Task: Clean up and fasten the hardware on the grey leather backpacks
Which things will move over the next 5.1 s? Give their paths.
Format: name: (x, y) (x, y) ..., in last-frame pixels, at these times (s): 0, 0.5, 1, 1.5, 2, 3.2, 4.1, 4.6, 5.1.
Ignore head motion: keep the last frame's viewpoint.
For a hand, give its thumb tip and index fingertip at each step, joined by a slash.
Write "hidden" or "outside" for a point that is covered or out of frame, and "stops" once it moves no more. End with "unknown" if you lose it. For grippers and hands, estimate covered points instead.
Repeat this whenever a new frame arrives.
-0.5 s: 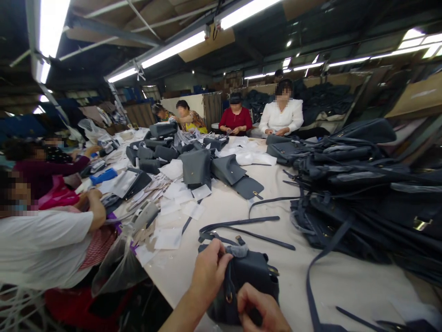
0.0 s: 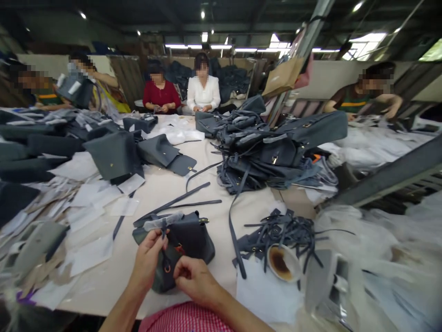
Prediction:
grey leather backpack with hang tag: (176, 247) (177, 245) (179, 246) (178, 246) (170, 252) (169, 248) (168, 240) (165, 244) (167, 250)
white tissue paper sheet: (266, 293) (266, 293) (266, 293) (262, 288) (226, 311) (130, 288) (119, 277) (112, 278) (130, 269)
left hand: (166, 233)/(166, 236) (169, 233)/(166, 230) (169, 234)/(166, 231) (169, 234)/(166, 231) (161, 237)/(163, 242) (152, 259)/(147, 251) (148, 262)/(148, 250) (135, 254)/(139, 260) (155, 239)/(154, 246)
right hand: (182, 281)/(176, 280) (268, 289)/(267, 278) (283, 274)/(280, 263) (265, 285)/(261, 284) (243, 296)/(235, 249) (165, 249)/(168, 245) (157, 238)/(168, 222) (151, 240)/(164, 219) (160, 247)/(175, 220)

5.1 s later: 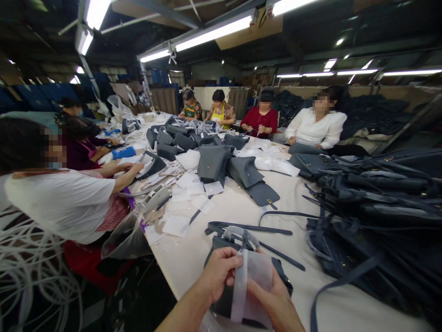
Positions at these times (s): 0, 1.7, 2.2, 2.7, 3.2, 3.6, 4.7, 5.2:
grey leather backpack with hang tag: (249, 279) (245, 284) (245, 287) (244, 284) (244, 285) (246, 278) hidden (246, 261)
white tissue paper sheet: (250, 286) (241, 306) (226, 303) (227, 291) (227, 308) (233, 278) hidden (233, 256)
left hand: (245, 260)/(239, 264) (245, 271)/(245, 269) (230, 266)/(225, 262) (227, 268)/(232, 271) (238, 275)/(236, 275) (238, 265)/(232, 271) unknown

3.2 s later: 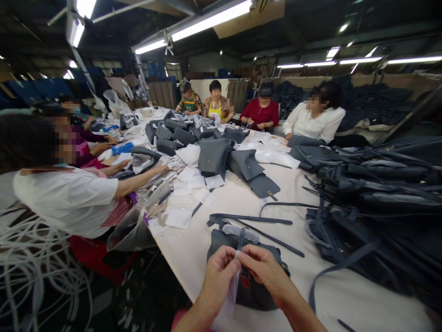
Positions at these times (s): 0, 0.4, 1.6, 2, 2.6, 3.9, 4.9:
grey leather backpack with hang tag: (247, 269) (244, 267) hidden (224, 242) (244, 266) (248, 269) (248, 255)
white tissue paper sheet: (231, 290) (237, 263) hidden (236, 245) (245, 244) (239, 275) hidden

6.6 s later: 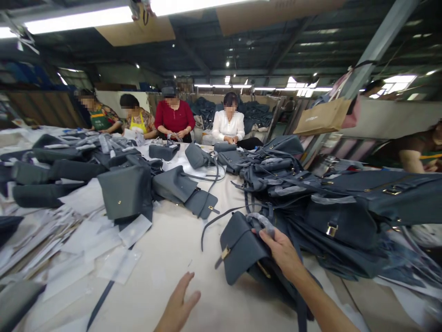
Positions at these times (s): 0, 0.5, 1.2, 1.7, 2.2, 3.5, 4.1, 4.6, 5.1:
grey leather backpack with gold clasp: (254, 254) outside outside outside outside outside outside outside outside
left hand: (196, 293)/(192, 275) outside outside outside outside outside outside outside unknown
right hand: (259, 229)/(254, 229) outside outside outside outside outside outside outside outside

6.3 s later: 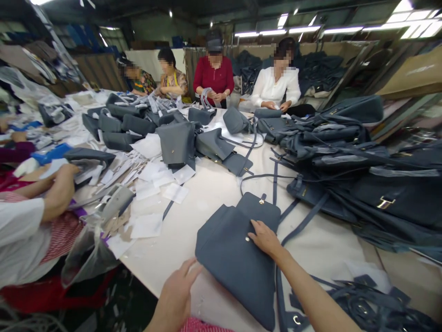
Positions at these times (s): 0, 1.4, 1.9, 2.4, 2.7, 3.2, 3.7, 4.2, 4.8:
grey leather backpack with gold clasp: (238, 254) (237, 256) (241, 251) (244, 253) (244, 259) (245, 264) (241, 269) (238, 270) (239, 276)
left hand: (180, 292)/(204, 268) (248, 308)/(239, 303) (241, 292)/(254, 286) (269, 281)/(269, 282) (239, 267)/(247, 273) (267, 268)/(262, 273) (263, 303)/(259, 308) (252, 322)/(253, 317) (253, 322)/(248, 330)
right hand: (251, 234)/(249, 222) (247, 232)/(243, 232) (280, 287)/(273, 286) (274, 265)/(267, 253) (272, 254)/(264, 248) (266, 269)/(258, 265) (265, 281)/(263, 303) (250, 291)/(257, 308) (250, 310)/(258, 324)

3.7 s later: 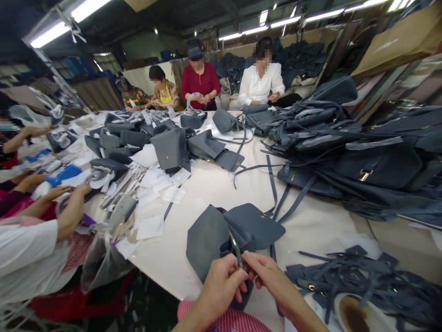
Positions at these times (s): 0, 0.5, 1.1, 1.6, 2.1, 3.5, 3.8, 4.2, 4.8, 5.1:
grey leather backpack with gold clasp: (227, 247) (224, 248) (224, 252) (223, 254) (223, 255) (231, 256) (232, 255) (234, 253) (233, 251) (232, 250)
left hand: (245, 271)/(242, 276) (235, 287)/(237, 284) (234, 286)/(232, 294) (230, 293)/(230, 299) (226, 291)/(230, 306) (238, 295)/(233, 302) (243, 294)/(233, 294) (245, 294)/(237, 292) (245, 293)/(241, 292) (242, 289)/(239, 294)
right hand: (245, 253)/(247, 273) (231, 262)/(241, 277) (230, 276)/(241, 289) (228, 281)/(234, 291) (230, 282)/(233, 289) (232, 285)/(241, 299) (243, 286)/(242, 296) (244, 296)/(246, 310) (245, 289)/(249, 300) (241, 279)/(233, 281)

